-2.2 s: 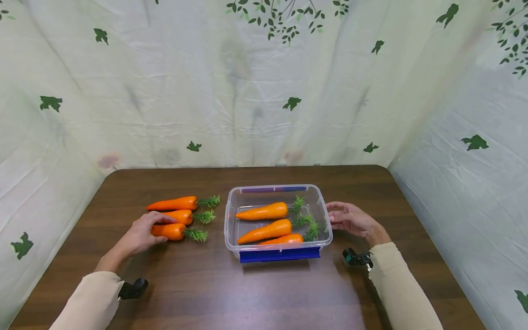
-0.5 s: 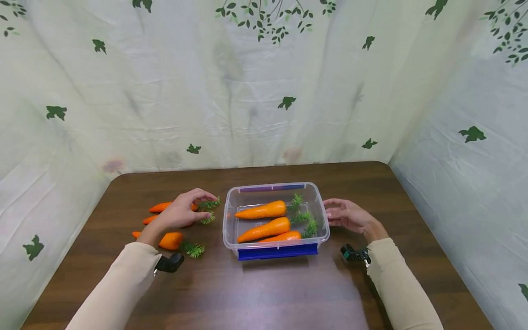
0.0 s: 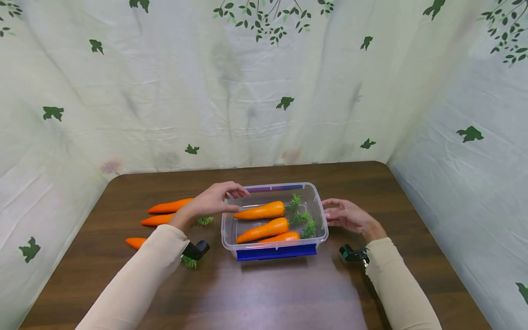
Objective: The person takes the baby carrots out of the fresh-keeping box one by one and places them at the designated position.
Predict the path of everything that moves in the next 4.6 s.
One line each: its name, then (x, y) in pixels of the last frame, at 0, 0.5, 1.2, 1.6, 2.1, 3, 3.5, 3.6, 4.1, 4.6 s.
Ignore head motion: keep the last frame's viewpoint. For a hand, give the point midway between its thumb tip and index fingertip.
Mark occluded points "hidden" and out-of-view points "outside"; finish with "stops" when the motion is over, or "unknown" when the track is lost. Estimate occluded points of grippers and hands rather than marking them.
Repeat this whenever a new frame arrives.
left hand: (238, 202) (260, 204) (273, 207) (269, 209) (264, 212) (266, 212) (266, 211) (265, 210) stops

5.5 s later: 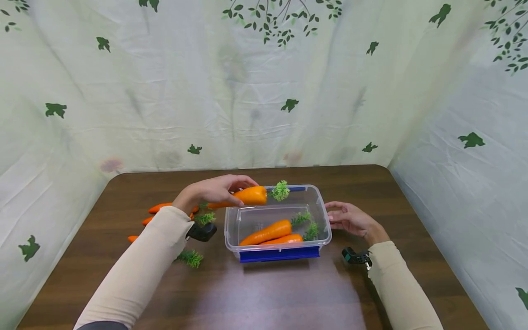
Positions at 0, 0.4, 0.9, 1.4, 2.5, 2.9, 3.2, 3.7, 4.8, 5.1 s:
orange toy carrot with green top: (245, 197) (227, 193) (204, 200) (187, 212) (171, 229) (169, 230) (166, 229) (165, 232) (166, 236) (166, 236)
left hand: (244, 197) (227, 194) (204, 199) (188, 211) (169, 229) (168, 230) (165, 230) (165, 232) (185, 215) (205, 210)

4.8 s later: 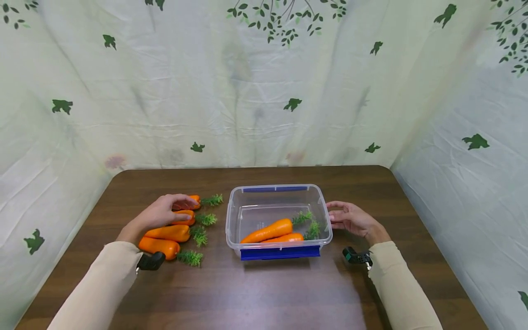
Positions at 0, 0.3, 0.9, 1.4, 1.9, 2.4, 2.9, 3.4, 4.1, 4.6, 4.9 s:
orange toy carrot with green top: (272, 230) (272, 230) (272, 230) (272, 230) (272, 230) (272, 230) (274, 231) (275, 229) (277, 223) (278, 209) (275, 204)
left hand: (187, 212) (207, 207) (245, 203) (263, 215) (274, 216) (274, 221) (276, 227) (276, 227) (280, 221) (283, 208) (277, 202)

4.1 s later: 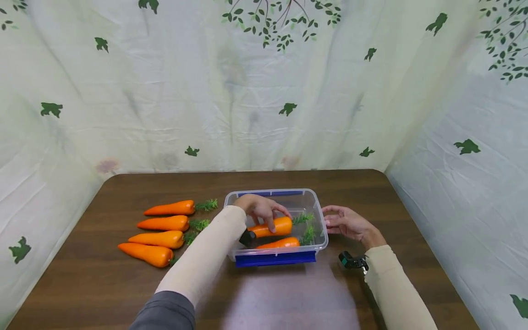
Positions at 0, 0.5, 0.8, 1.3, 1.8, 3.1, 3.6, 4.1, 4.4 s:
orange toy carrot with green top: (273, 227) (274, 214) (271, 209) (255, 210) (225, 211) (160, 253) (152, 268) (153, 272) (154, 273)
left hand: (276, 226) (279, 213) (273, 207) (256, 209) (228, 210) (161, 252) (152, 267) (154, 271) (153, 273)

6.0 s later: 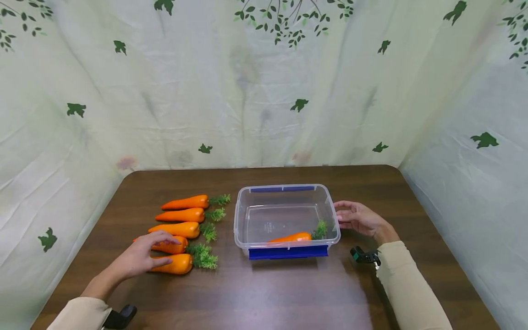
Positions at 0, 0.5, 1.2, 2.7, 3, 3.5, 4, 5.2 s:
orange toy carrot with green top: (295, 237) (295, 237) (295, 237) (295, 237) (294, 238) (293, 239) (294, 231) (284, 186)
left hand: (171, 253) (215, 219) (270, 204) (288, 238) (286, 237) (284, 239) (284, 232) (280, 188)

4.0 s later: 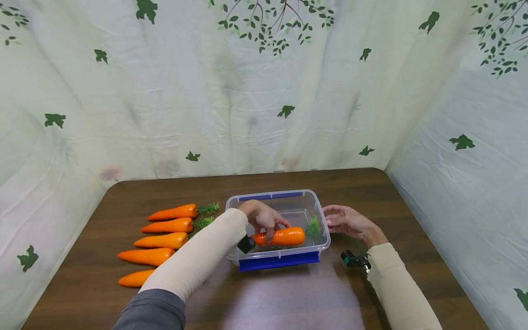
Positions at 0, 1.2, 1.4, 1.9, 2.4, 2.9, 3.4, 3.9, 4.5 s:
orange toy carrot with green top: (284, 237) (271, 192) (257, 184) (218, 171) (196, 178) (187, 192) (183, 200) stops
left hand: (273, 238) (268, 194) (253, 186) (213, 173) (190, 180) (181, 194) (173, 202) (179, 200) (181, 197)

